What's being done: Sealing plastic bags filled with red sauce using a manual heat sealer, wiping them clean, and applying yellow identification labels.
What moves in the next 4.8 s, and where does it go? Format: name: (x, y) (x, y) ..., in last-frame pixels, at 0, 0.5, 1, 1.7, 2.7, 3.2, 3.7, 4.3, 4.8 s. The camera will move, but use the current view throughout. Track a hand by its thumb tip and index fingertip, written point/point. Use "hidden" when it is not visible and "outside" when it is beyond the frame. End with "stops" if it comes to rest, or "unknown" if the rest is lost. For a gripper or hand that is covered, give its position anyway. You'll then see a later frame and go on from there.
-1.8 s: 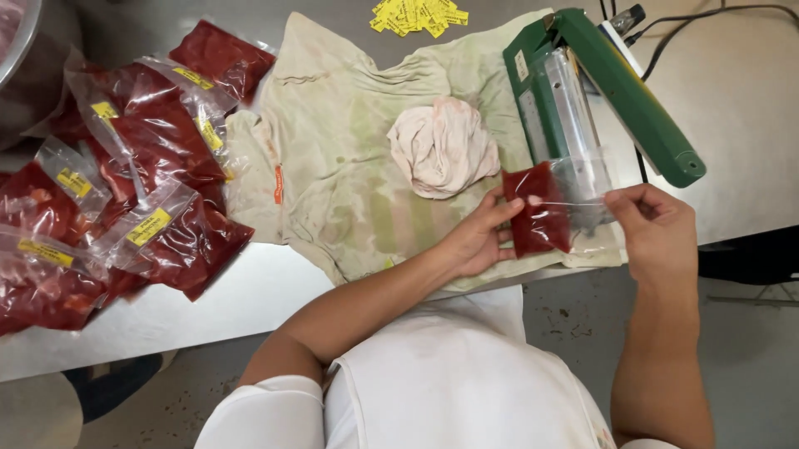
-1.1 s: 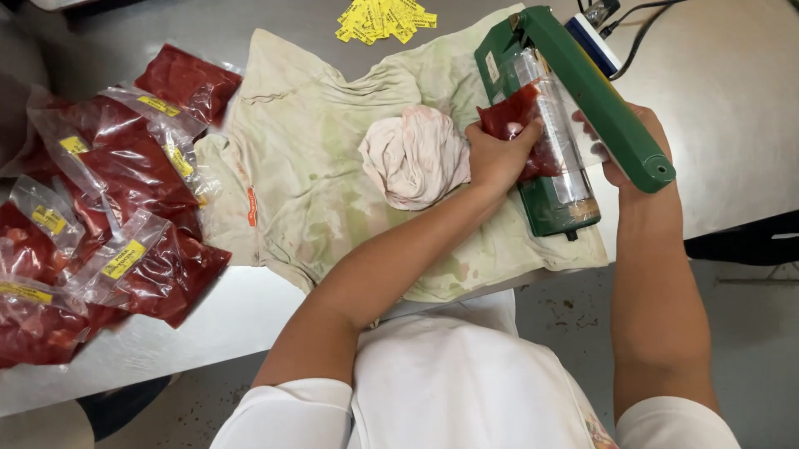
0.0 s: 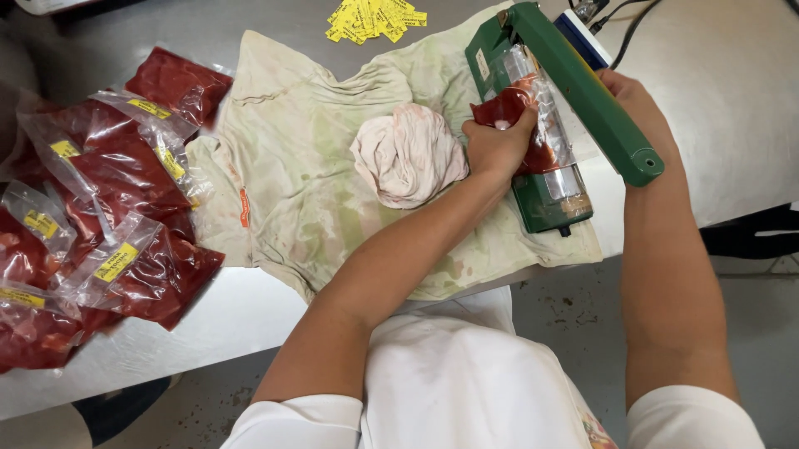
clear bag of red sauce: (522, 127) (523, 126) (525, 133) (519, 129) (516, 137) (518, 141) (493, 156) (476, 252) (532, 168)
green heat sealer lever: (586, 94) (586, 94) (586, 94) (553, 102) (547, 93) (550, 97) (582, 88) stops
left hand: (533, 107)/(487, 121) (533, 106)/(489, 120) (532, 127)/(495, 127) (531, 125)/(497, 128) (520, 123)/(508, 120) (523, 126)/(510, 115) (473, 154)/(478, 147) (410, 228)/(481, 239) (518, 161)/(520, 156)
right hand: (579, 99)/(569, 95) (583, 140)/(582, 150) (611, 153)/(595, 154) (603, 126)/(596, 103) (601, 136)/(592, 111) (604, 118)/(591, 91) (522, 214)/(526, 163) (517, 233)/(514, 246) (589, 126)/(590, 133)

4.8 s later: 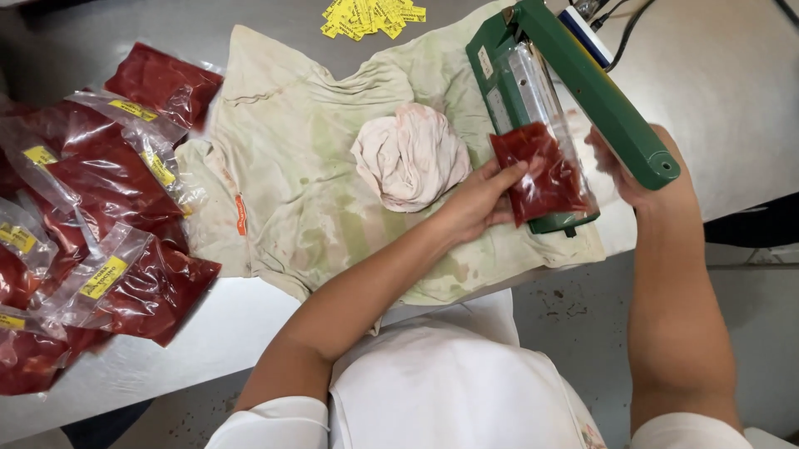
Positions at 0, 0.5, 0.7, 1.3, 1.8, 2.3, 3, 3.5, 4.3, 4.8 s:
clear bag of red sauce: (542, 172) (534, 134) (535, 134) (528, 135) (526, 137) (527, 136) (492, 165) (382, 238) (397, 244) (396, 244)
green heat sealer lever: (595, 92) (595, 92) (595, 92) (561, 98) (562, 103) (563, 103) (598, 96) hidden hidden hidden
left hand: (531, 167)/(529, 159) (527, 119)/(518, 119) (527, 123)/(519, 121) (524, 124)/(519, 124) (519, 121)/(512, 124) (523, 122)/(514, 122) (479, 148)/(482, 138) (371, 238)/(348, 219) (395, 253)/(401, 213) (399, 255)/(400, 214)
right hand: (599, 129)/(600, 136) (589, 94)/(582, 98) (672, 53)/(657, 53) (615, 157)/(607, 126) (614, 162)/(606, 135) (615, 163)/(605, 137) (559, 199)/(570, 168) (419, 229)/(423, 243) (431, 259)/(425, 276) (431, 258)/(427, 279)

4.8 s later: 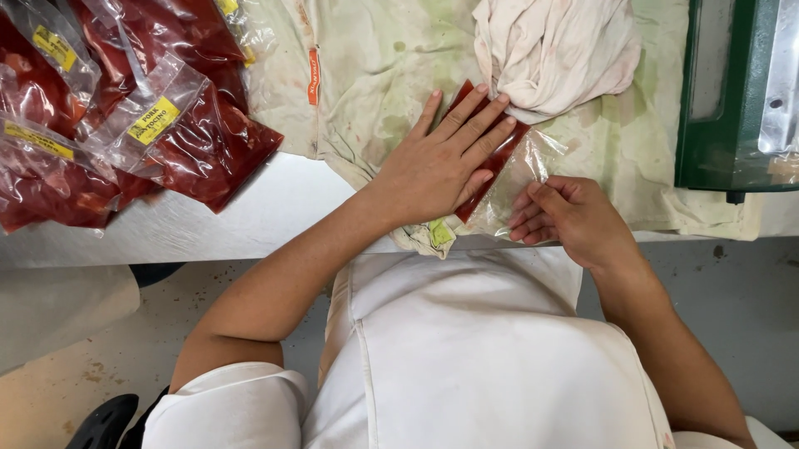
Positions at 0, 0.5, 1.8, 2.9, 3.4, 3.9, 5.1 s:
clear bag of red sauce: (492, 157) (494, 157) (435, 147) (447, 132) (440, 132) stops
stained white rag: (556, 52) (556, 52) (519, 85) (539, 183) (595, 148) (559, 185) (547, 162)
left hand: (494, 172)/(513, 119) (495, 173)/(514, 120) (394, 96)/(391, 111) (407, 80)/(395, 90) (464, 200)/(460, 197) (460, 174)/(451, 188) (471, 210)/(456, 187)
right hand: (529, 184)/(515, 208) (529, 183)/(517, 208) (534, 127)/(511, 83) (545, 225)/(513, 223) (549, 168)/(556, 149) (509, 205)/(495, 185) (517, 193)/(487, 192)

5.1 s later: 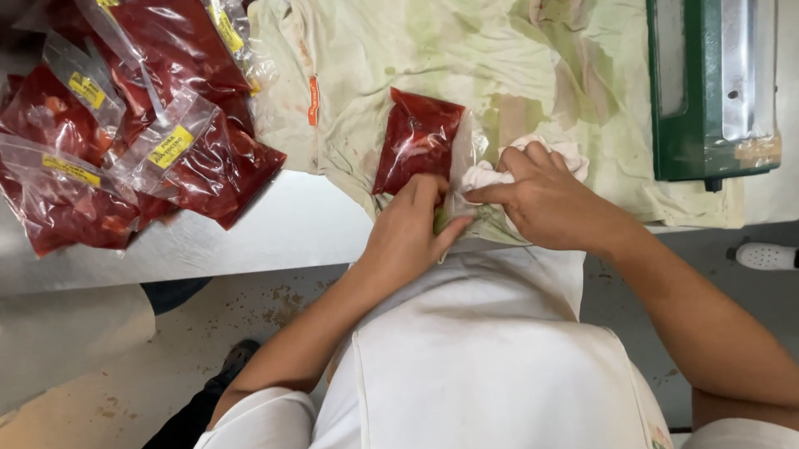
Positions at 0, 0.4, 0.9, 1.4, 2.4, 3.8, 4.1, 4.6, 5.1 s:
stained white rag: (527, 167) (524, 170) (571, 131) (629, 121) stops
yellow label: hidden hidden hidden hidden (537, 115) (465, 158) stops
left hand: (461, 216)/(445, 195) (447, 218)/(445, 218) (446, 206)/(441, 205) (453, 164)/(460, 118) (474, 185)/(461, 177) (449, 174)/(444, 177) (449, 175)/(444, 179) (455, 190)/(458, 187) (444, 193)/(457, 169)
right hand: (503, 198)/(476, 200) (497, 200)/(467, 194) (552, 145)/(550, 122) outside (560, 123)/(554, 98) (473, 149)/(478, 148) (462, 143)/(468, 165) (474, 150)/(472, 166) (462, 164)/(469, 180)

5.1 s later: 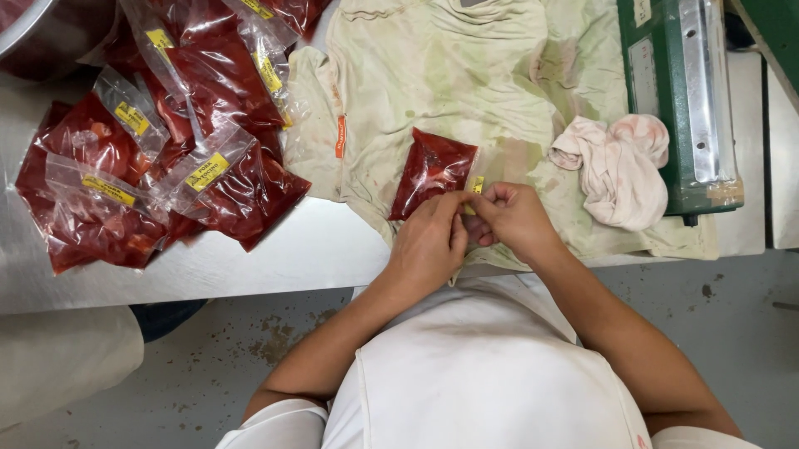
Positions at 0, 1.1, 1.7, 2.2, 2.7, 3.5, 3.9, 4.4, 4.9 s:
clear bag of red sauce: (439, 172) (454, 181) (645, 170) (658, 100) (648, 102) (644, 99) (651, 99) (591, 134) (466, 210)
green heat sealer lever: (772, 44) (772, 44) (772, 44) (752, 57) (728, 74) (730, 73) (755, 67) outside outside
yellow label: (476, 190) (469, 182) (704, 167) (714, 85) (704, 89) (702, 88) (709, 84) (646, 137) (412, 106)
left hand: (458, 221)/(469, 201) (431, 173)/(388, 126) (640, 174)/(633, 153) (667, 94)/(663, 82) (650, 103)/(648, 88) (652, 102)/(651, 89) (664, 94)/(657, 83) (572, 154)/(570, 121) (467, 178)/(457, 182)
right hand: (470, 196)/(476, 211) (476, 178)/(472, 185) outside outside (795, 134)/(792, 88) (795, 136)/(788, 96) outside (663, 137)/(651, 118) (488, 181)/(488, 180)

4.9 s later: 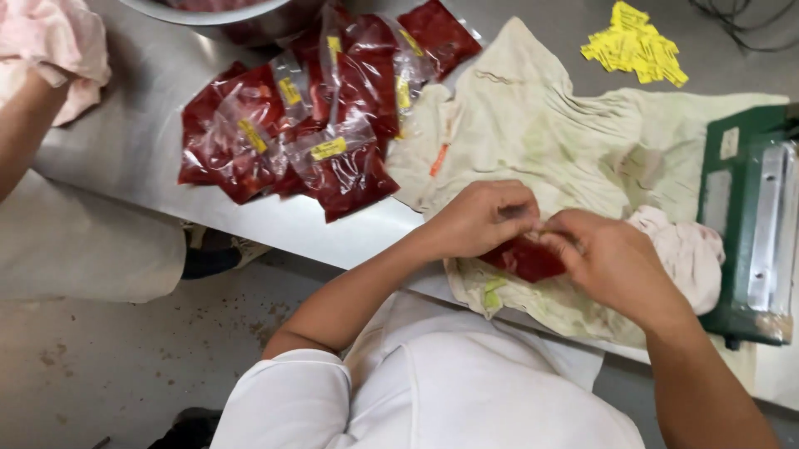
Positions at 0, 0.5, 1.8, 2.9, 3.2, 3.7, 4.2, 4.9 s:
clear bag of red sauce: (524, 252) (376, 100) stops
clear bag of red sauce: hidden hidden (110, 102) (564, 249) (570, 250) (572, 253) (573, 246) hidden
stained white rag: (679, 256) (679, 256) (679, 256) (679, 256) (679, 256) (641, 247) (774, 300) (564, 293)
yellow label: (505, 156) (360, 92) stops
left hand: (539, 222)/(528, 224) (347, 105)/(335, 100) (103, 105)/(91, 107) (539, 229)/(543, 225) (548, 218)/(550, 227) (554, 220)/(551, 226) (558, 204)/(555, 209) (558, 229)/(554, 230)
right hand: (553, 234)/(551, 234) (596, 236)/(592, 224) (620, 295)/(611, 289) (602, 252)/(602, 256) (615, 256)/(611, 255) (654, 233)/(682, 209) outside (551, 247)/(559, 224)

